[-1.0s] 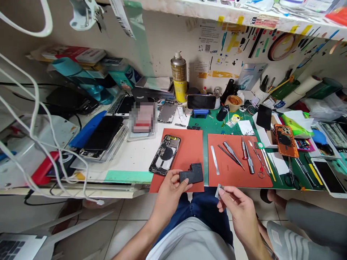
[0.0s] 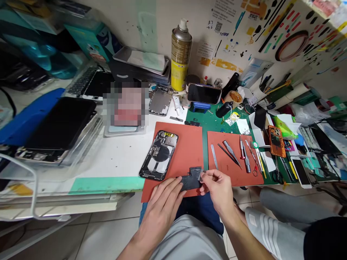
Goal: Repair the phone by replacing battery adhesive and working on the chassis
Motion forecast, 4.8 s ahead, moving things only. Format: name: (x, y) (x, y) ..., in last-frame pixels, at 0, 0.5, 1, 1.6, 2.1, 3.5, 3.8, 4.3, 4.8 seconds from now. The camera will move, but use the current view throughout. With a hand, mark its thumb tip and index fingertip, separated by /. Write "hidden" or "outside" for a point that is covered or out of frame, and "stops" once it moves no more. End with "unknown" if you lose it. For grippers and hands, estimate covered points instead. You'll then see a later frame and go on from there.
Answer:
small razor blade: (201, 176) (199, 174) (197, 173) (196, 172) (196, 172) (194, 174) (194, 173) (198, 176) (215, 168)
left hand: (180, 192)/(185, 184) (181, 192)/(185, 185) (181, 192)/(185, 185) (181, 193)/(185, 185) (181, 192)/(184, 185) (181, 192)/(184, 185) (181, 193)/(184, 185) (181, 192)/(185, 186) (184, 192)/(184, 176)
right hand: (199, 171)/(202, 180) (198, 170)/(202, 177) (196, 170)/(200, 177) (195, 170)/(199, 176) (193, 170)/(197, 176) (197, 172)/(198, 180) (196, 174)/(197, 182) (197, 173)/(201, 180) (212, 163)/(213, 168)

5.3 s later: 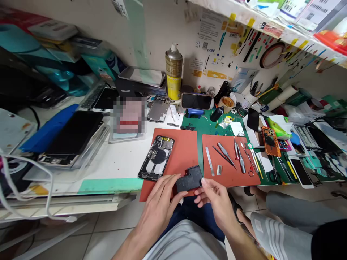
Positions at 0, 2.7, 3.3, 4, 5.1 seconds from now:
black L-shaped phone battery: (190, 180) hidden (192, 163) stops
small white cleaning wipe: hidden hidden (235, 168) (201, 177) hidden
right hand: (204, 180)/(199, 188) outside (243, 168)/(234, 165) (205, 174)/(205, 163) unknown

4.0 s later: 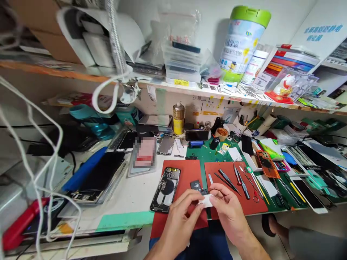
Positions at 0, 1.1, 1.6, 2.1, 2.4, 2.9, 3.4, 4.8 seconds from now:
small white cleaning wipe: (206, 201) hidden hidden (193, 106) (201, 179) (195, 194) (195, 191) (206, 196)
left hand: (203, 201)/(206, 202) (179, 114)/(179, 103) (180, 114)/(180, 103) (180, 116)/(178, 102) (171, 157)/(177, 146) (181, 225)/(193, 216) (183, 222)/(194, 214) (183, 220)/(193, 213)

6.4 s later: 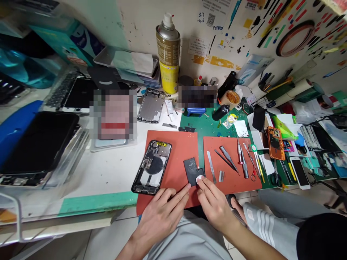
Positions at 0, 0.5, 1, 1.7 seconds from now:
small white cleaning wipe: (199, 178) (189, 175) (187, 166) (187, 165)
right hand: (203, 187)/(197, 187) (193, 188)/(187, 187) (191, 176)/(186, 179) (189, 175)/(184, 179)

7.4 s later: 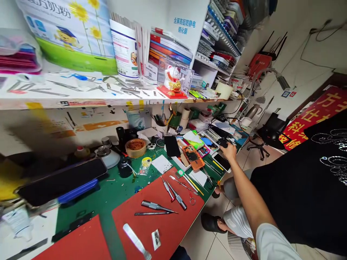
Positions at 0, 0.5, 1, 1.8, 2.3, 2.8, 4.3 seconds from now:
black L-shaped phone battery: (223, 143) (214, 135) hidden hidden hidden hidden hidden
right hand: (222, 145)/(225, 142) (213, 136)/(216, 135) (204, 183)/(202, 190) outside outside outside outside

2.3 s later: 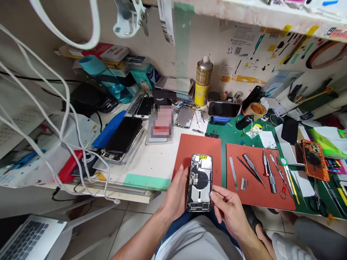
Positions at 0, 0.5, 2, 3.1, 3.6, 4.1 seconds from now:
open black phone chassis: (200, 183) (207, 175) (208, 165) (204, 164) stops
orange phone housing: (314, 160) (314, 160) (314, 160) (314, 160) (311, 153) (293, 170)
left hand: (184, 164)/(200, 163) (197, 159)/(209, 157) (187, 162)/(182, 150) unknown
right hand: (211, 191)/(203, 189) (223, 194)/(218, 191) (220, 177)/(212, 189) (269, 156)/(266, 155) (299, 163)/(320, 160) (285, 187)/(320, 177)

